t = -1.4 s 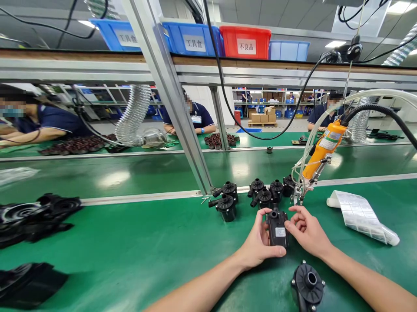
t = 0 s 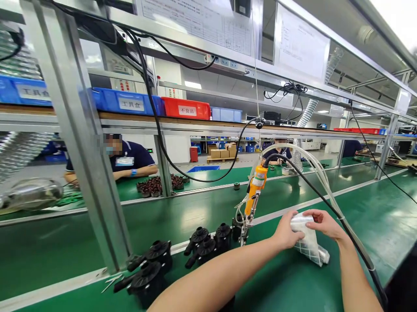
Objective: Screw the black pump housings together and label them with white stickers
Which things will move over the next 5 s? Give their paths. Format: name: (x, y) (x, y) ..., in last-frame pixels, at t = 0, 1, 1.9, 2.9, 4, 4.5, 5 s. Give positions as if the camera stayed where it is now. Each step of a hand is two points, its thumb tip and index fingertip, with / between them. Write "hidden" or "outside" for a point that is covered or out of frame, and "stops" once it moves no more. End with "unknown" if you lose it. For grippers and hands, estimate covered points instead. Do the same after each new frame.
black pump housing: (206, 251) (206, 251) (206, 251) hidden (207, 279) (212, 295) (212, 295)
white sticker sheet: (308, 237) (303, 237) (304, 239) (303, 256) stops
left hand: (305, 239)/(298, 214) (290, 218)/(293, 219) (293, 221)/(291, 219) (274, 279)/(275, 251) (210, 282)/(211, 253) (214, 288)/(217, 271) (214, 286)/(218, 270)
right hand: (306, 224)/(303, 217) (302, 216)/(301, 216) (297, 217)/(294, 200) (301, 209)/(315, 195) (229, 269)/(233, 242) (224, 285)/(227, 244) (223, 290)/(224, 248)

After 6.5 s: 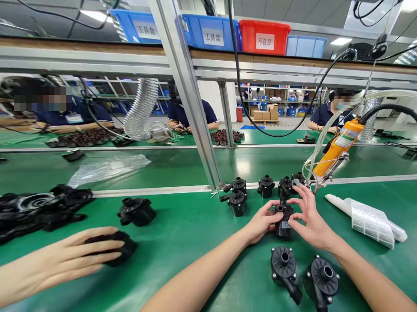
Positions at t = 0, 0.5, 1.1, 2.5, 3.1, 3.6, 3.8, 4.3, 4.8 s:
black pump housing: (283, 220) (283, 220) (296, 234) stops
black pump housing: (285, 188) (285, 188) (285, 188) (286, 209) (285, 208) (281, 215) stops
black pump housing: (298, 181) (298, 181) (298, 181) (298, 181) (298, 181) (298, 181) (298, 181) (298, 184) (298, 193)
left hand: (285, 214)/(283, 206) (284, 214)/(282, 206) (280, 229)/(287, 212) (286, 205)/(286, 195) (284, 204)/(284, 195) (276, 225)/(284, 207) (273, 213)/(283, 197) (301, 184)/(295, 174) (294, 187)/(294, 183)
right hand: (291, 219)/(299, 187) (291, 218)/(298, 187) (304, 254)/(290, 202) (292, 207)/(293, 192) (291, 209)/(294, 190) (292, 218)/(296, 187) (301, 206)/(307, 183) (314, 187)/(312, 189) (304, 192)/(302, 198)

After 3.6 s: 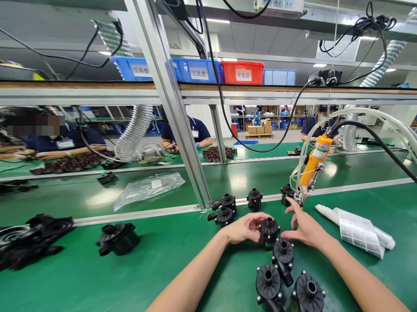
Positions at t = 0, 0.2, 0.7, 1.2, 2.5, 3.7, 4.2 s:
black pump housing: (287, 194) (287, 194) (287, 197) (287, 207) (287, 203) hidden hidden
white sticker sheet: (358, 231) (358, 231) (358, 231) (358, 231) (358, 231) (350, 225) (365, 232)
left hand: (264, 243)/(274, 222) (262, 230)/(273, 212) (290, 197)/(286, 187) (284, 200)/(285, 196) (281, 197)/(285, 192) (335, 244)/(341, 237) (366, 231)/(373, 223)
right hand: (283, 234)/(285, 200) (291, 221)/(296, 196) (303, 200)/(302, 201) (293, 206)/(292, 212) (290, 208)/(291, 206) (366, 222)/(367, 219) (382, 229)/(374, 223)

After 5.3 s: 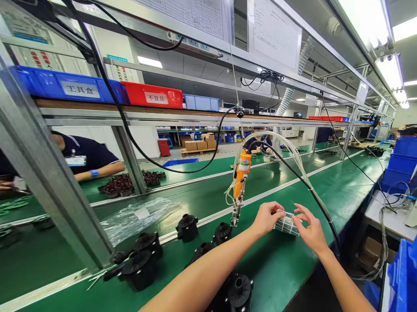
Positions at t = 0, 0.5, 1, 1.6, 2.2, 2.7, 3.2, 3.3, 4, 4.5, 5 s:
black pump housing: (187, 228) (187, 228) (187, 228) (185, 237) (205, 242) (205, 242) (202, 244) (206, 247) (195, 241) stops
black pump housing: (148, 246) (148, 246) (148, 246) (148, 246) (148, 246) (148, 246) (148, 246) (148, 246) (149, 250) (149, 252) (185, 251)
white sticker sheet: (287, 224) (288, 228) (282, 240) stops
left hand: (285, 215)/(284, 214) (287, 215)/(287, 216) (276, 230)/(282, 208) (193, 226)/(192, 223) (205, 214)/(205, 222) (205, 215)/(205, 222) (203, 215)/(204, 223) (207, 221)/(209, 225) (177, 230)/(180, 222) (157, 244)/(156, 241) (192, 215)/(191, 230)
right hand: (294, 218)/(296, 205) (293, 217)/(306, 197) (288, 214)/(304, 194) (207, 232)/(216, 207) (214, 231)/(227, 202) (213, 232)/(227, 202) (214, 236)/(228, 206) (207, 247)/(222, 209) (221, 231)/(230, 213) (224, 229)/(232, 214) (215, 237)/(223, 219)

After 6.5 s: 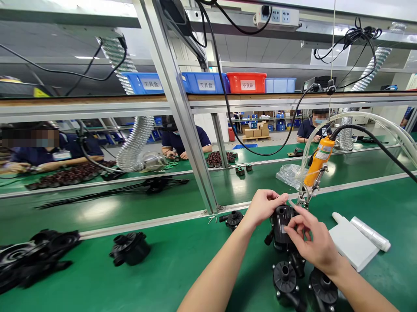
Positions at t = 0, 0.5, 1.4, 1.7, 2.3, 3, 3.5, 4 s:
black pump housing: (283, 225) (288, 223) (278, 211) (278, 211) hidden hidden hidden hidden
black pump housing: (235, 220) (235, 220) (241, 225) (254, 221) (273, 221) (287, 224) stops
left hand: (291, 195)/(284, 205) (298, 204)/(291, 209) (235, 223)/(237, 217) (255, 216)/(255, 210) (275, 191)/(267, 199) (286, 192)/(282, 201) stops
right hand: (290, 229)/(293, 208) (283, 236)/(297, 197) (295, 216)/(297, 204) (292, 216)/(293, 208) (293, 218)/(293, 225) (290, 220)/(294, 230) (290, 220)/(292, 230) (296, 221)/(301, 202)

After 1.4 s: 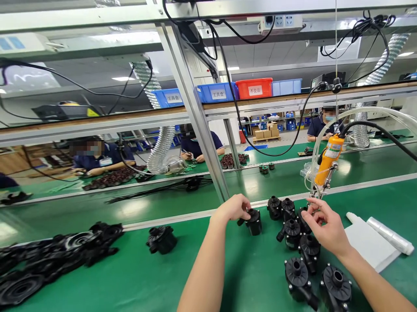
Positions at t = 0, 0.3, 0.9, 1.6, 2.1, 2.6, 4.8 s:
black pump housing: (253, 222) (265, 218) (282, 217) (295, 219) (294, 219) (296, 219) hidden
left hand: (248, 220)/(249, 214) (266, 214)/(266, 208) (284, 190)/(277, 197) (294, 190)/(291, 199) (294, 191)/(292, 199) (293, 190)/(293, 200) (268, 189)/(256, 180)
right hand: (305, 214)/(306, 202) (302, 214)/(303, 206) (303, 216)/(303, 222) (300, 217)/(304, 227) (300, 218)/(302, 228) (305, 218)/(311, 201) (287, 182)/(293, 178)

